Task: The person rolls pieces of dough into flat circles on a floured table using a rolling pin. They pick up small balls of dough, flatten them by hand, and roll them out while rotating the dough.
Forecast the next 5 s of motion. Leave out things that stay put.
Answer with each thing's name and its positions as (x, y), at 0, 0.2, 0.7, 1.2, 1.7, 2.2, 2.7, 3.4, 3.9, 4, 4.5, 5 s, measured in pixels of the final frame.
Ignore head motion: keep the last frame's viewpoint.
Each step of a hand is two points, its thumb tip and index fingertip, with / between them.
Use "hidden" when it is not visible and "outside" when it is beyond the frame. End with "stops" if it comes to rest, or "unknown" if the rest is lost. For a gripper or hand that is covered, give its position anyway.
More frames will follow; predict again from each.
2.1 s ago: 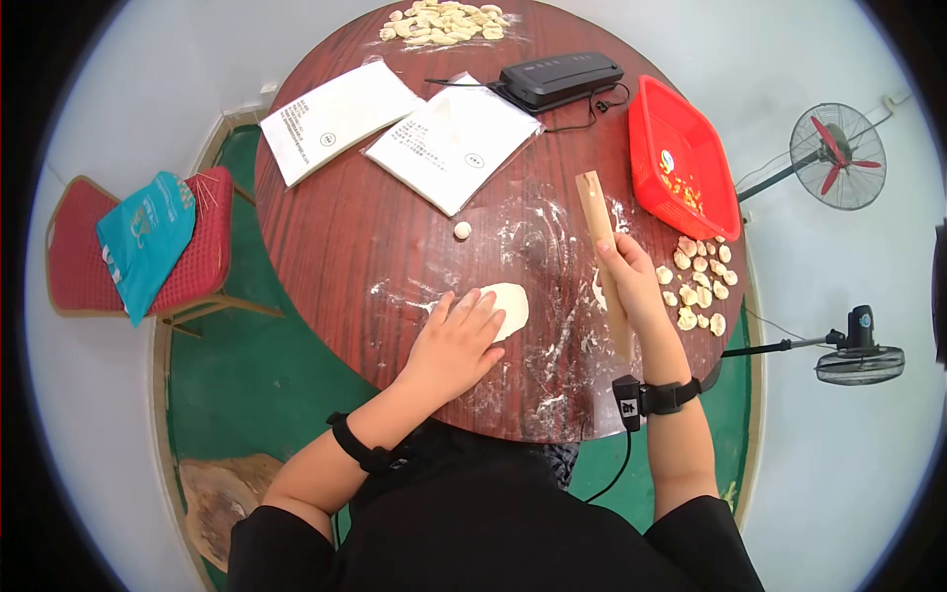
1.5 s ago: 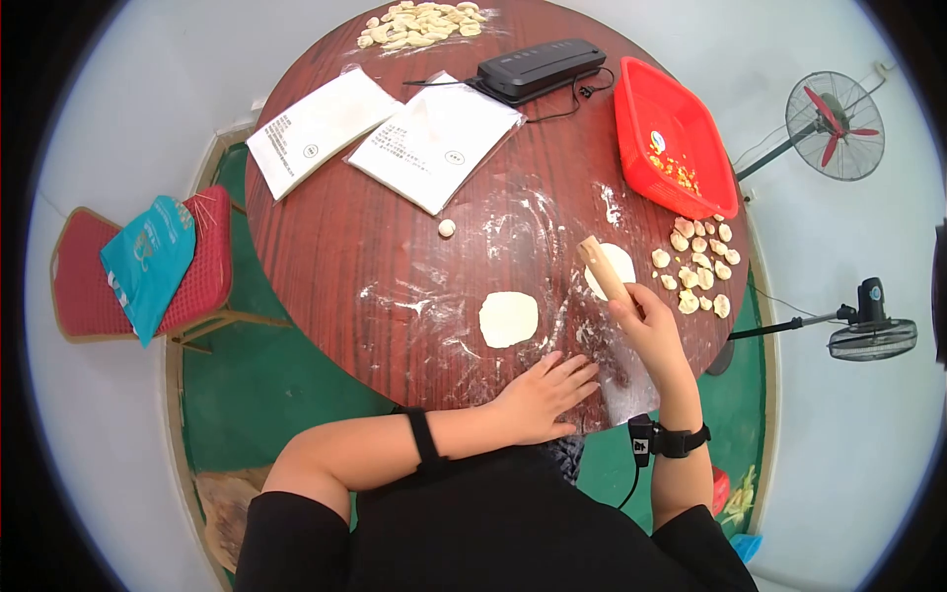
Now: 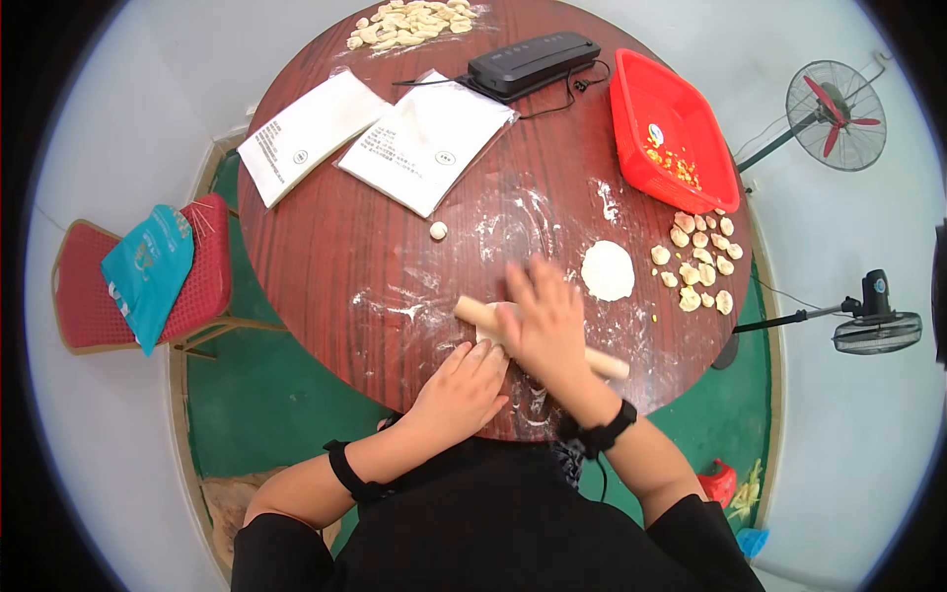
wooden rolling pin: (542, 337) (547, 319) (535, 329) (534, 306) (525, 340) (528, 311) (550, 283) (648, 315) (636, 315) (607, 322) (563, 310) (553, 327)
flat dough circle: (503, 329) (506, 327) (501, 330) (503, 323) (500, 329) (502, 327) (504, 327) (507, 326) (529, 326) (531, 324) (526, 325) (521, 327)
left hand: (502, 401)/(501, 356) (502, 400)/(501, 355) (504, 403)/(502, 357) (503, 400)/(501, 358) (498, 402)/(498, 362) (499, 400)/(499, 361) (497, 362)/(489, 327) (514, 310)/(514, 298) (503, 379)/(515, 359) (518, 396)/(530, 364) (519, 400)/(527, 360) (514, 395)/(519, 355)
right hand: (511, 301)/(519, 267) (519, 278)/(533, 234) (473, 313)/(474, 263) (518, 272)/(534, 231) (485, 335)/(486, 287) (496, 302)/(501, 253) (529, 276)/(549, 261) (642, 294)/(646, 291) (621, 310)/(631, 295) (585, 327)/(594, 303) (514, 274)/(529, 232) (516, 295)/(533, 253)

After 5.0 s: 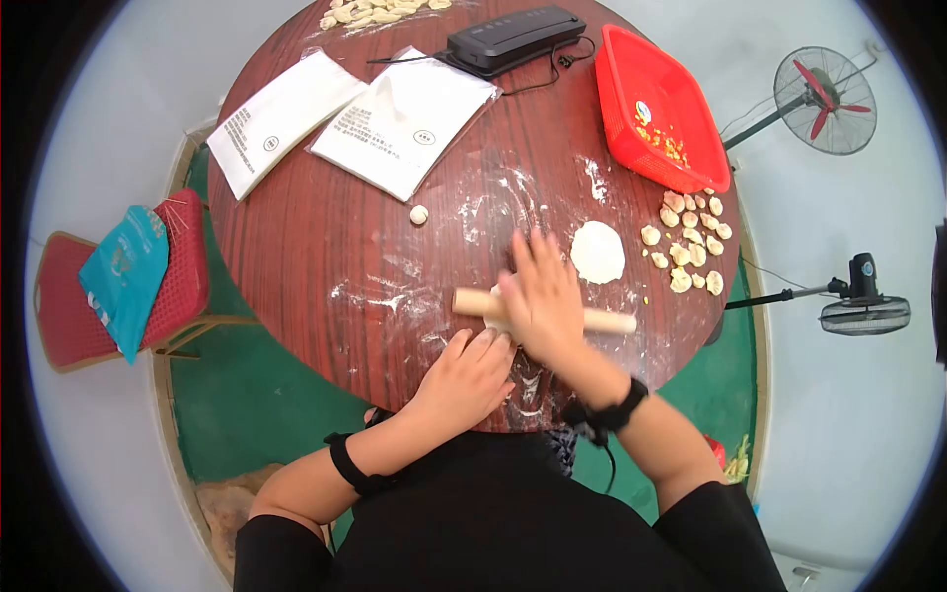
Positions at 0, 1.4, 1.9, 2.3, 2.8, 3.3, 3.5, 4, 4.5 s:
wooden rolling pin: (545, 312) (540, 269) (536, 303) (531, 342) (583, 327) (713, 320) (710, 315) (576, 299) (563, 286)
flat dough circle: (511, 314) (509, 310) (509, 310) (509, 310) (509, 310) (516, 317) (563, 309) (526, 298) (521, 296)
left hand: (506, 385)/(509, 343) (486, 388)/(486, 362) (459, 366)/(455, 349) (434, 331)/(430, 311) (493, 289)/(494, 264) (524, 303)/(521, 288) (553, 300)/(552, 280) (536, 376)/(542, 330) (533, 377)/(537, 331)
right hand: (505, 280)/(521, 235) (517, 191)/(542, 158) (492, 264)/(512, 217) (481, 356)/(486, 303) (544, 345)/(562, 313) (721, 315)/(731, 297) (714, 310)/(727, 292) (543, 311)/(534, 273) (518, 254)/(525, 211)

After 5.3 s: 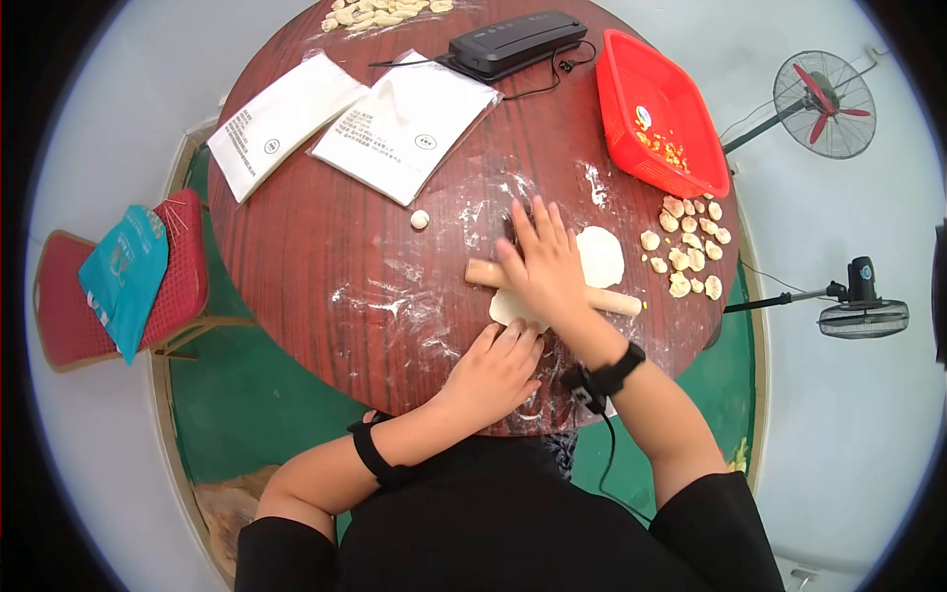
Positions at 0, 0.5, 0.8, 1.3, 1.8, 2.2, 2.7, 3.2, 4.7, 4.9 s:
wooden rolling pin: (553, 289) (554, 295) (579, 289) (544, 307) (541, 302) (536, 299) (527, 301) (521, 311) (664, 294) (656, 300)
left hand: (530, 385)/(536, 342) (515, 371)/(515, 324) (495, 346)/(496, 303) (527, 382)/(528, 332) (523, 384)/(529, 337) (526, 387)/(530, 341) (529, 388)/(529, 342) (528, 388)/(529, 343) (514, 281)/(507, 266) (522, 280)/(514, 272)
right hand: (506, 245)/(521, 207) (545, 304)/(554, 274) (577, 304)/(587, 278) (533, 317)/(531, 286) (505, 289)/(512, 243) (502, 282)/(510, 235) (496, 279)/(503, 234) (490, 312)/(497, 259) (650, 303)/(651, 294) (644, 306)/(645, 299)

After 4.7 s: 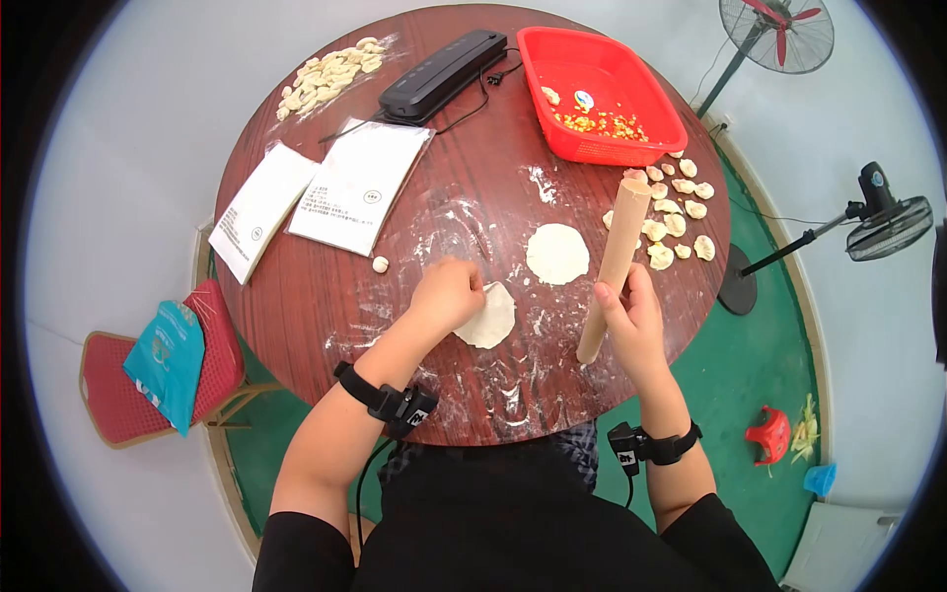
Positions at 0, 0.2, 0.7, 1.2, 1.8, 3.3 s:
wooden rolling pin: (613, 271) (608, 280) (636, 292) (647, 300) (650, 304) (491, 324)
flat dough circle: (482, 315) (483, 315) (483, 315) (485, 314) (494, 311) (452, 323)
left hand: (477, 297)/(469, 285) (482, 295)/(474, 289) (482, 292)/(470, 285) (482, 289)/(473, 286) (489, 282)/(483, 283) (460, 381)/(448, 341)
right hand: (594, 285)/(602, 275) (592, 289)/(600, 282) (622, 297)/(623, 291) (636, 304)/(634, 300) (638, 307)/(636, 303) (447, 296)/(454, 252)

